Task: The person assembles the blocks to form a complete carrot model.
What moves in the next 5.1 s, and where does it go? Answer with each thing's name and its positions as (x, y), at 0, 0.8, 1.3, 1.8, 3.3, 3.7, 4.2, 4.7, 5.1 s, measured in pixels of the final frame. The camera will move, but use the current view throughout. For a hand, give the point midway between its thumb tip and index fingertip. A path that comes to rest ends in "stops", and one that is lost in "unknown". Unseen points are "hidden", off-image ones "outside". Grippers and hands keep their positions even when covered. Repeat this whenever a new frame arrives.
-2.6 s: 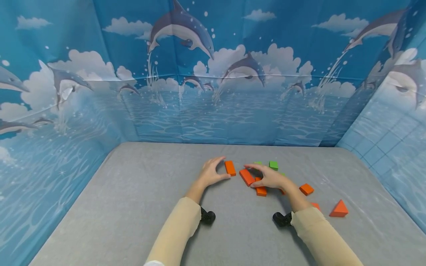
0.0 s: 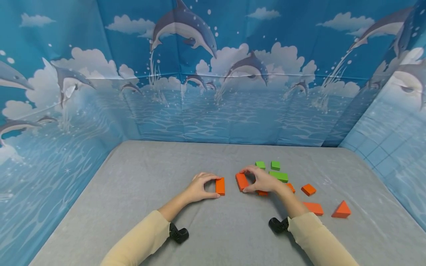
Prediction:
red-orange rectangular block: (242, 181) (230, 185) stops
orange rectangular block: (264, 193) (264, 193) (264, 193) (264, 193) (239, 185) stops
right hand: (247, 181) (234, 186) (234, 185) (259, 178) (244, 186) (243, 187) (243, 187) (273, 177) (294, 186)

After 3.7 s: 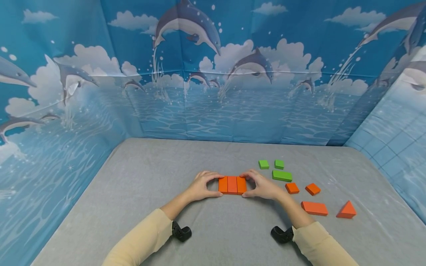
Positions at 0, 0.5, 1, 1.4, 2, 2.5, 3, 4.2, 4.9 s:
small orange square block: (292, 188) (292, 188) (292, 188) (292, 188) (292, 188) (260, 186) (232, 194) (228, 198) (228, 198)
right hand: (247, 186) (247, 186) (277, 176) (298, 186) (299, 187) (267, 187) (240, 195) (236, 199) (264, 179)

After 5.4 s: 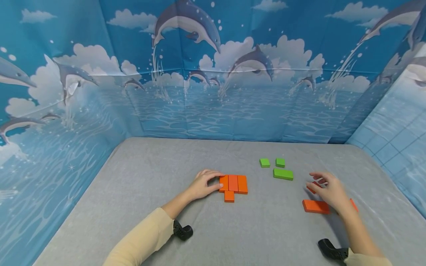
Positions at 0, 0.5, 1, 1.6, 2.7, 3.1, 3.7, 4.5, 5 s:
small orange square block: (314, 187) (315, 187) (313, 186) (259, 183) (239, 197) stops
right hand: (314, 179) (323, 189) (320, 188) (267, 185) (246, 198) (246, 198) (270, 189) (325, 207) (319, 206)

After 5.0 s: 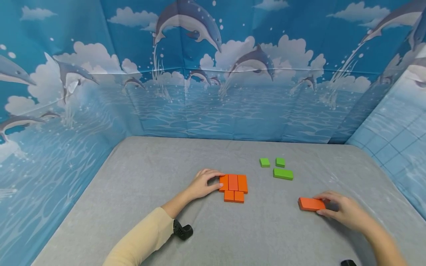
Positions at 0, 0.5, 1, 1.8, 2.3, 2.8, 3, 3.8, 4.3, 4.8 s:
red-orange rectangular block: (312, 205) (264, 202) (235, 206) stops
red-orange triangular block: (350, 209) (350, 209) (350, 209) (350, 209) (350, 209) (350, 209) (350, 209) (350, 209) (348, 209) (323, 200)
right hand: (320, 206) (273, 203) (246, 208) (244, 207) (245, 207) (261, 195) (298, 186) (360, 209) (355, 206) (332, 201)

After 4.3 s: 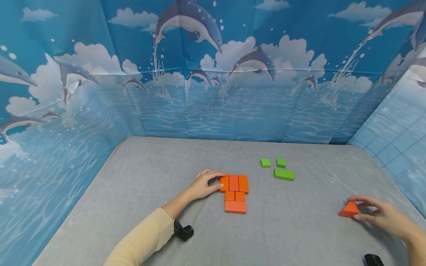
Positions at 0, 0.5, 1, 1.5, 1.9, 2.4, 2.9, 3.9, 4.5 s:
red-orange triangular block: (349, 210) (324, 201) (270, 199) (239, 212) (236, 213) stops
right hand: (356, 207) (333, 202) (279, 202) (248, 214) (244, 216) (243, 217) (243, 217) (266, 182) (293, 174)

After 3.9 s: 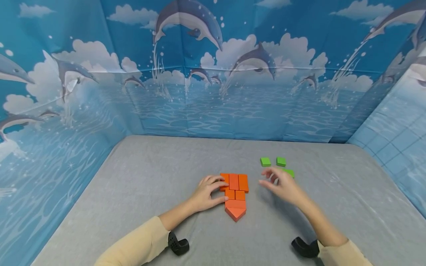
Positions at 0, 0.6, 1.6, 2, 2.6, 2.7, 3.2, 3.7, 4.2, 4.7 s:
green rectangular block: (289, 173) (284, 173) (239, 166) (233, 167) stops
right hand: (267, 181) (293, 173) (249, 165) (242, 167) (243, 168) (243, 168) (243, 169) (252, 158) (290, 158) (290, 160)

